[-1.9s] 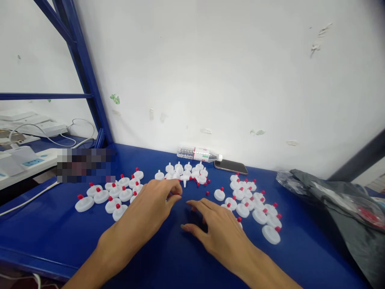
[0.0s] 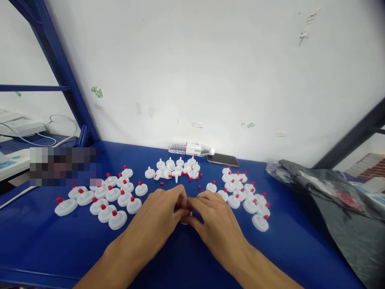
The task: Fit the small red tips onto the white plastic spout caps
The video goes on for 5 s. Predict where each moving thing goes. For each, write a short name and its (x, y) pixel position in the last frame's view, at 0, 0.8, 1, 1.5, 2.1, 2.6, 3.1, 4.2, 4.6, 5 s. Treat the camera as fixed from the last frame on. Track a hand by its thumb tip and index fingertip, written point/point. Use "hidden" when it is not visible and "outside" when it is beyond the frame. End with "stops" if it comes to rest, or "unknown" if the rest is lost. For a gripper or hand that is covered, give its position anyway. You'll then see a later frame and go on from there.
white plastic spout cap: (185, 218) (202, 209) (214, 209) (224, 208) stops
white plastic spout cap: (196, 167) (196, 167) (196, 167) (196, 167) (192, 163) (173, 186) (175, 200) stops
small red tip: hidden (205, 204) (218, 203) (227, 202) stops
left hand: (183, 209)/(182, 211) (174, 201)/(174, 203) (174, 198)/(175, 202) (167, 190)/(166, 195) (174, 185)/(172, 169) (178, 189)/(178, 182) (178, 205)/(180, 199) stops
right hand: (185, 215)/(182, 208) (201, 207)/(200, 203) (214, 205)/(212, 198) (214, 173)/(210, 169) (195, 159)/(194, 162) (202, 162)/(202, 168) (200, 175)/(201, 178) (207, 174)/(207, 172) (212, 175)/(207, 175) (212, 170)/(204, 172)

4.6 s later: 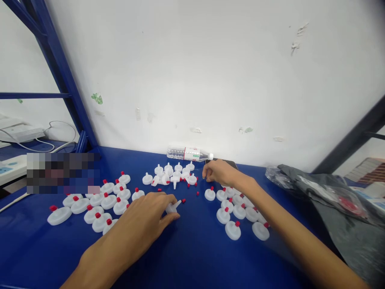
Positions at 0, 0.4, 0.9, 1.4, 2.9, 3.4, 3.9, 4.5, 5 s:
white plastic spout cap: (172, 208) (172, 208) (172, 193) (174, 188) (213, 175) (215, 182) stops
white plastic spout cap: (191, 180) (191, 180) (191, 180) (191, 180) (191, 180) (191, 180) (187, 182) (176, 191) (176, 191)
small red tip: hidden hidden (185, 165) (175, 172) hidden hidden hidden hidden hidden
left hand: (176, 212)/(178, 208) (175, 210)/(177, 205) (178, 196)/(176, 188) (180, 190)/(179, 183) (173, 179)/(168, 160) (177, 183)/(178, 171) (185, 189)/(182, 170) (184, 193)/(182, 185) (183, 193)/(181, 186)
right hand: (211, 180)/(206, 181) (211, 175)/(203, 177) (189, 170)/(186, 168) (178, 176)/(171, 174) (213, 171)/(212, 170) (201, 168)/(199, 168) (191, 175)/(190, 179) (211, 179)/(205, 178) (210, 177)/(204, 179)

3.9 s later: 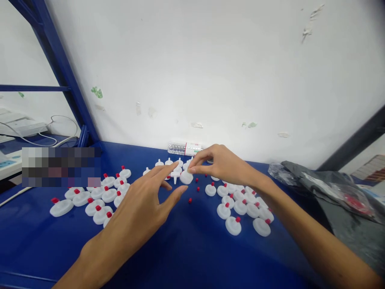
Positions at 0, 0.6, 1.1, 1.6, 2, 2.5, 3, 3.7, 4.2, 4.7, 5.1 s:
white plastic spout cap: (186, 177) (176, 185) (176, 186) (176, 186) (176, 186) (172, 181) (172, 181) (204, 177) (203, 176) (201, 176) hidden
white plastic spout cap: hidden (187, 170) (187, 170) (187, 170) (187, 170) (187, 170) (187, 170) (187, 170) (184, 170) (187, 163) (186, 180)
left hand: (185, 184)/(182, 164) (184, 187)/(182, 180) (183, 188)/(181, 181) (184, 188)/(181, 181) (183, 189)/(180, 182) (180, 184)/(176, 169) (179, 181)/(172, 156) (177, 180)/(176, 166) (171, 178)/(176, 166) (167, 174)/(173, 167) (171, 184)/(179, 170)
right hand: (191, 170)/(190, 173) (212, 174)/(206, 173) (211, 173)/(204, 175) (205, 180)/(203, 182) (204, 172)/(203, 175) (181, 173)/(178, 170) (176, 179)/(176, 174) (205, 176)/(206, 175) (192, 171)/(184, 169) (191, 169)/(192, 167) (187, 181)/(190, 180)

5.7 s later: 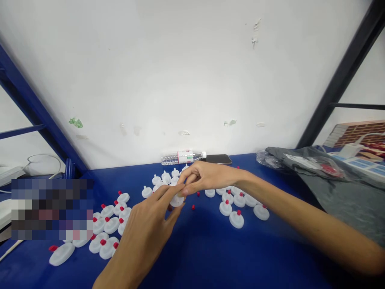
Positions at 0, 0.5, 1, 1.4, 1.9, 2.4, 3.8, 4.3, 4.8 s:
white plastic spout cap: (177, 200) (175, 214) (174, 206) (176, 204) (177, 201) (214, 207) stops
white plastic spout cap: (174, 186) (174, 186) (174, 186) (174, 186) (174, 186) (174, 186) (177, 186) (173, 199) (172, 203)
small red tip: hidden hidden (177, 197) hidden hidden hidden (215, 199) stops
small red tip: (193, 207) (193, 207) (193, 207) (193, 207) (193, 207) (193, 207) (193, 207) (193, 207) (180, 192)
left hand: (178, 203)/(185, 188) (175, 221)/(174, 206) (179, 208)/(177, 208) (182, 207)/(178, 203) (186, 204)/(179, 202) (183, 203)/(180, 195) (173, 203)/(173, 184) (171, 206)/(173, 193) (172, 209)/(173, 199)
right hand: (183, 196)/(180, 196) (204, 190)/(202, 195) (178, 201)/(179, 198) (179, 203)/(180, 198) (183, 198)/(174, 191) (218, 202)/(203, 209) (181, 194)/(183, 188) (193, 207)/(190, 202) (183, 196)/(183, 197)

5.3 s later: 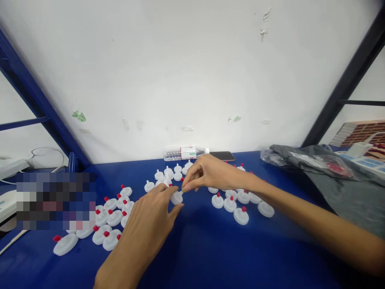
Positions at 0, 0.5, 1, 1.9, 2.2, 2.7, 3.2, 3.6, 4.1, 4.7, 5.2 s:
white plastic spout cap: (176, 197) (179, 200) (201, 196) stops
white plastic spout cap: (189, 165) (189, 165) (189, 165) (189, 165) (188, 166) (187, 162) (182, 187) (183, 186) (183, 187) (184, 186) (200, 218)
small red tip: (182, 190) hidden hidden (202, 191) stops
small red tip: hidden hidden hidden (174, 209) (170, 194) (173, 190) (176, 184) (178, 181) (177, 181) (180, 181) hidden
left hand: (177, 203)/(177, 196) (180, 205)/(183, 198) (180, 207)/(177, 193) (168, 211)/(174, 212) (168, 196)/(175, 197) (160, 182)/(169, 179) (173, 185)/(180, 183) (177, 185)/(179, 183) (178, 182)/(173, 180) (178, 186)/(180, 180) (193, 211)/(203, 213)
right hand: (181, 193)/(183, 193) (182, 197)/(183, 198) (196, 196)/(199, 199) (190, 158)/(190, 160) (192, 160)/(192, 157) (189, 160)/(191, 161) (178, 200)/(181, 193) (180, 200)/(182, 180) (179, 192)/(186, 180) (181, 197)/(186, 182) (192, 174)/(198, 178)

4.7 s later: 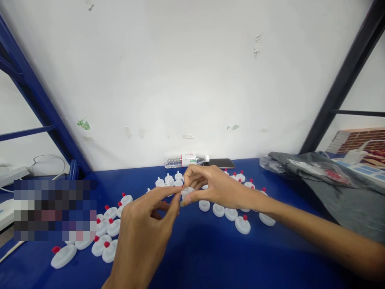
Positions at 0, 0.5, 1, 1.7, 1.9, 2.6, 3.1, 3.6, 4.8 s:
white plastic spout cap: (187, 193) (202, 226) (214, 232) stops
white plastic spout cap: (186, 178) (186, 178) (186, 178) (176, 199) (170, 198) (172, 201) (171, 200) (185, 213) (202, 216)
small red tip: (182, 189) hidden hidden (213, 225) stops
small red tip: hidden hidden hidden hidden hidden (178, 185) (174, 191) hidden (206, 207)
left hand: (181, 194)/(182, 188) (195, 220)/(204, 221) (204, 228)/(217, 224) (181, 197)/(173, 178) (173, 196)/(173, 189) (176, 202)/(172, 187) (177, 198)/(176, 184) (189, 218)/(182, 182) (160, 197)/(158, 182)
right hand: (183, 205)/(188, 189) (194, 182)/(200, 185) (191, 176)/(186, 172) (173, 190)/(176, 193) (183, 181)/(183, 185) (178, 188)/(177, 188) (177, 194)/(178, 193) (191, 211)/(184, 213) (175, 180)/(176, 182)

